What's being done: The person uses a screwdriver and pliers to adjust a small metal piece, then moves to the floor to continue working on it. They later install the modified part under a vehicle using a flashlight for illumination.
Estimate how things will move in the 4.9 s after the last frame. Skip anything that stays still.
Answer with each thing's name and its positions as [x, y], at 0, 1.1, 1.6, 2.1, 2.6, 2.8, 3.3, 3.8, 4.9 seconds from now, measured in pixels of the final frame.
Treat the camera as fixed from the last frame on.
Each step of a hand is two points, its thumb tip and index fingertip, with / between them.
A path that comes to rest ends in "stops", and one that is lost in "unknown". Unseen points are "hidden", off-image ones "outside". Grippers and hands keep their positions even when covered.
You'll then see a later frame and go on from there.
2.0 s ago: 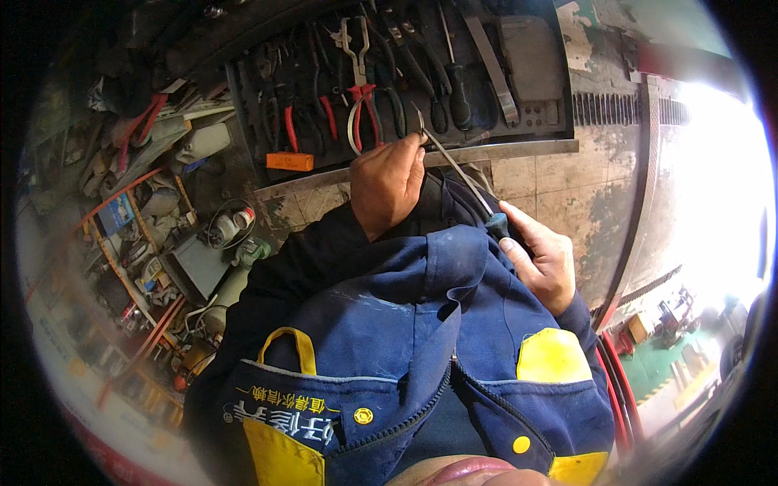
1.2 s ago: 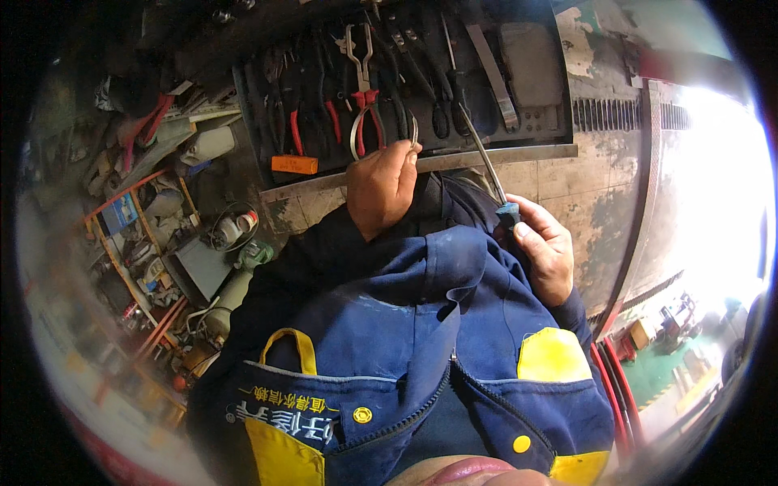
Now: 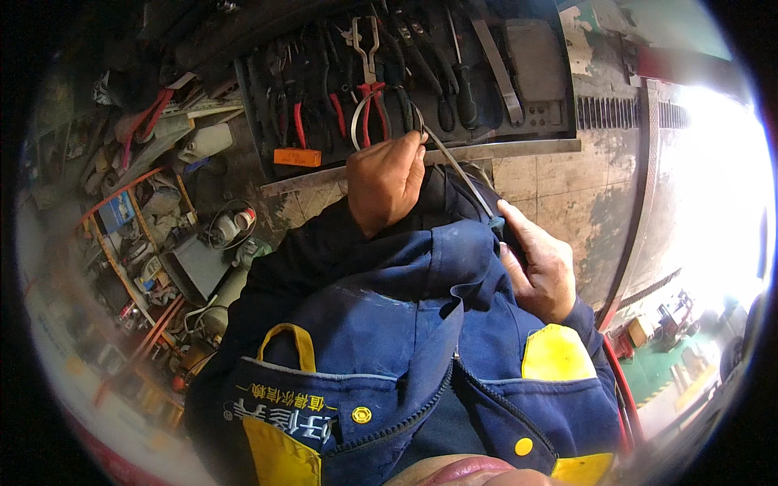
blue and black handled screwdriver: [481, 203] [498, 208] [479, 218] [478, 218] [478, 213] [480, 209] [480, 210] [510, 198] [476, 202]
metal band clamp ring: [421, 123] [405, 129] [408, 133] [408, 132] [409, 124] [413, 122] [412, 123] [399, 124] [399, 115]
left hand: [422, 150]/[420, 135] [403, 158]/[407, 148] [406, 163]/[405, 152] [406, 162]/[405, 147] [413, 155]/[410, 141] [415, 150]/[412, 136] [418, 150]/[415, 136] [398, 154]/[398, 143] [405, 147]/[399, 127]
right hand: [503, 249]/[504, 205] [516, 259]/[516, 215] [503, 266]/[505, 220] [502, 268]/[505, 220] [499, 260]/[501, 216] [502, 256]/[500, 216] [503, 256]/[497, 219] [525, 247]/[522, 205] [505, 259]/[502, 212]

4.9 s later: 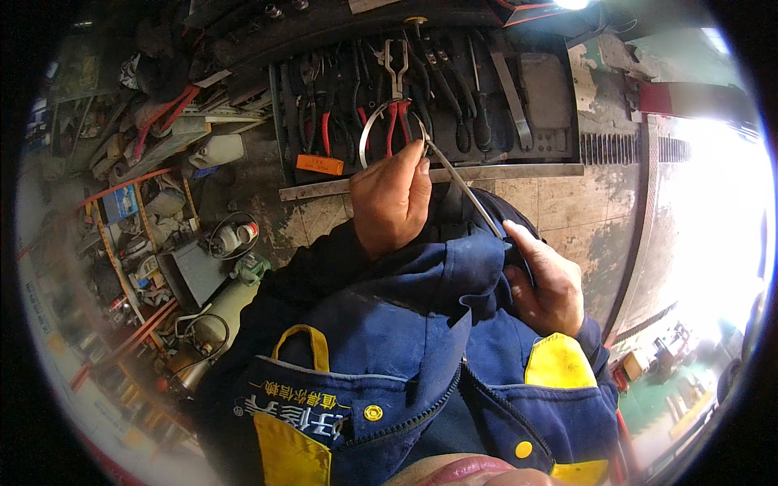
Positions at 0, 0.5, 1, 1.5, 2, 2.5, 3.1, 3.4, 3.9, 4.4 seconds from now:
left hand: [426, 162]/[422, 143] [426, 163]/[422, 140] [424, 165]/[421, 144] [417, 154]/[422, 141] [420, 158]/[421, 144] [420, 157]/[421, 141] [424, 160]/[422, 140] [427, 158]/[419, 131] [422, 169]/[416, 140] [409, 163]/[414, 137]

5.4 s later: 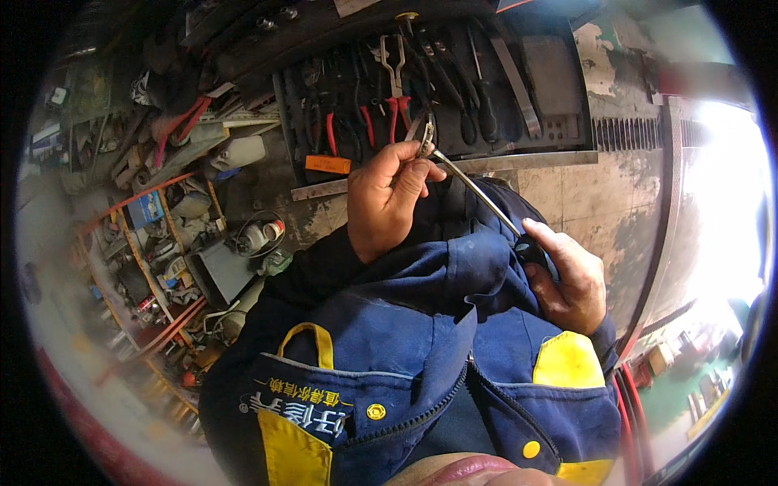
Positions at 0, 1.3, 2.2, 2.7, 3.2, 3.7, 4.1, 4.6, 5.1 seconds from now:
blue and black handled screwdriver: [503, 219] [498, 224] [571, 204] [550, 218] [527, 235] [516, 236] [515, 235] [533, 223] [523, 222]
metal band clamp ring: [427, 137] [431, 144] [520, 193] [514, 188] [491, 166] [473, 159] stops
left hand: [425, 160]/[428, 148] [436, 167]/[427, 160] [507, 209]/[510, 207] [512, 200]/[511, 198] [494, 185]/[496, 169] [468, 180]/[478, 165] [463, 180]/[473, 171] [454, 168]/[472, 170] [458, 170]/[472, 172]
right hand: [533, 270]/[531, 224] [523, 271]/[524, 230] [560, 236]/[563, 210] [539, 254]/[545, 234] [537, 277]/[545, 239] [535, 278]/[540, 241] [534, 275]/[538, 239] [537, 263]/[547, 228] [539, 267]/[544, 227]

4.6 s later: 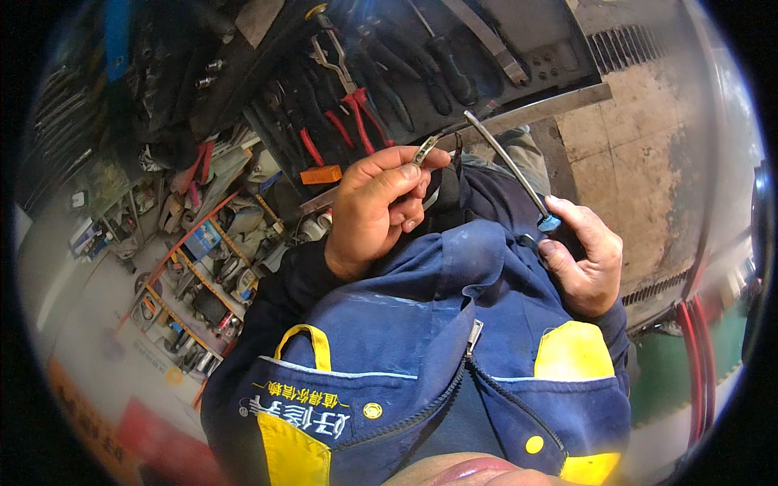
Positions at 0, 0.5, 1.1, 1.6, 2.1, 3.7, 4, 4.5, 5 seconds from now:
blue and black handled screwdriver: [534, 198] [520, 201] [525, 221] [513, 221] [509, 226] [556, 121] [519, 54] [510, 14] [512, 29]
metal band clamp ring: [425, 149] [428, 146] [444, 144] [433, 144] [434, 160] [407, 164] [399, 161] [384, 154] [389, 156]
flat forked metal pry tool: [487, 38] [487, 38] [487, 38] [487, 38] [487, 38] [487, 38] [487, 38] [487, 38] [490, 18]
left hand: [410, 166]/[440, 155] [415, 167]/[438, 160] [433, 175]/[440, 168] [427, 176]/[438, 171] [424, 179]/[426, 176] [394, 179]/[409, 190] [393, 180]/[412, 181] [383, 175]/[402, 176] [386, 179]/[403, 165]
right hand: [546, 246]/[551, 203] [548, 251]/[543, 206] [557, 264]/[553, 227] [549, 262]/[543, 224] [548, 267]/[538, 226] [577, 160]/[584, 117] [549, 78]/[546, 37] [538, 38]/[528, 7] [527, 60]/[511, 30]

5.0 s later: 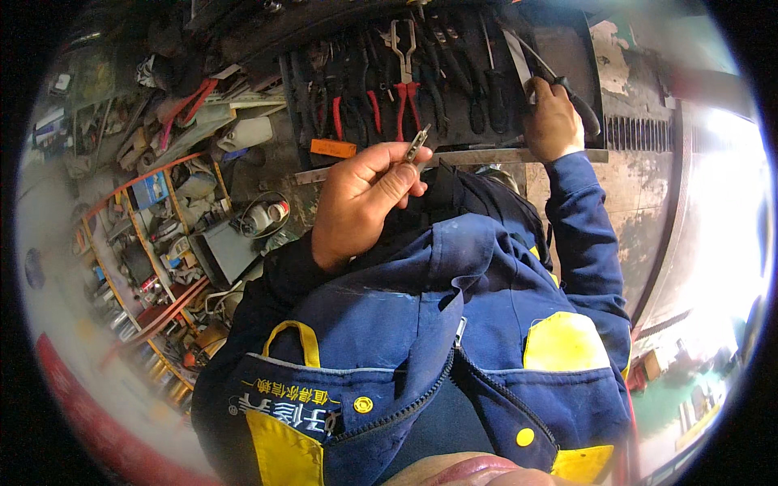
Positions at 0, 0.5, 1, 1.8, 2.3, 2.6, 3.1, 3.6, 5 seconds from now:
metal band clamp ring: [417, 143] [424, 136] [470, 172] [469, 174] [431, 141] [429, 141] [433, 146] [459, 118] [486, 140]
flat forked metal pry tool: [523, 69] [588, 198] [511, 224] [506, 222] [507, 216] [512, 215] [506, 216] [527, 164] [549, 157]
left hand: [412, 162]/[422, 158] [422, 163]/[432, 148] [460, 198]/[462, 186] [460, 209]/[464, 196] [464, 201]/[467, 180] [460, 201]/[460, 179] [462, 201]/[463, 181] [460, 194]/[472, 175] [455, 227]/[471, 216]
right hand: [537, 113]/[533, 85] [579, 217]/[566, 202] [518, 239]/[514, 234] [513, 239]/[509, 233] [512, 224]/[499, 233] [515, 223]/[502, 232] [508, 226]/[499, 232] [506, 192]/[503, 177] [498, 171]/[506, 158]

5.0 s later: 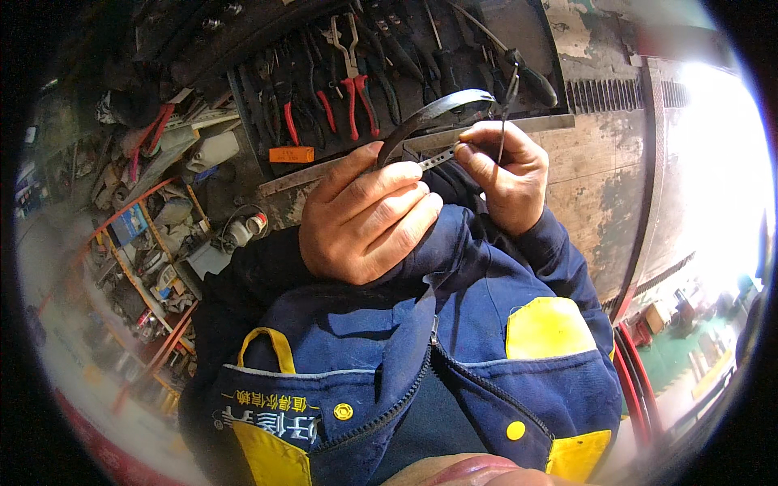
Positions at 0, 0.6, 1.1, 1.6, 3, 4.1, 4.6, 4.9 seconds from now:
metal band clamp ring: [438, 124] [398, 106] [439, 118] [416, 145] [491, 164] stops
flat forked metal pry tool: [503, 131] [470, 125] [489, 108] [473, 136] [514, 209] [520, 212] [512, 222] [507, 225]
left hand: [417, 219]/[430, 205] [409, 178]/[409, 161] [423, 173]/[427, 145] [398, 161]/[405, 154] [480, 168]/[487, 168] [488, 184]/[493, 178] [495, 194]/[503, 183] [493, 198]/[499, 187]
right hand: [457, 153]/[463, 139] [445, 150]/[447, 146] [464, 132]/[455, 131] [476, 152]/[466, 155] [517, 220]/[519, 213] [524, 223]/[522, 218] [515, 232]/[510, 240] [510, 232]/[499, 248]

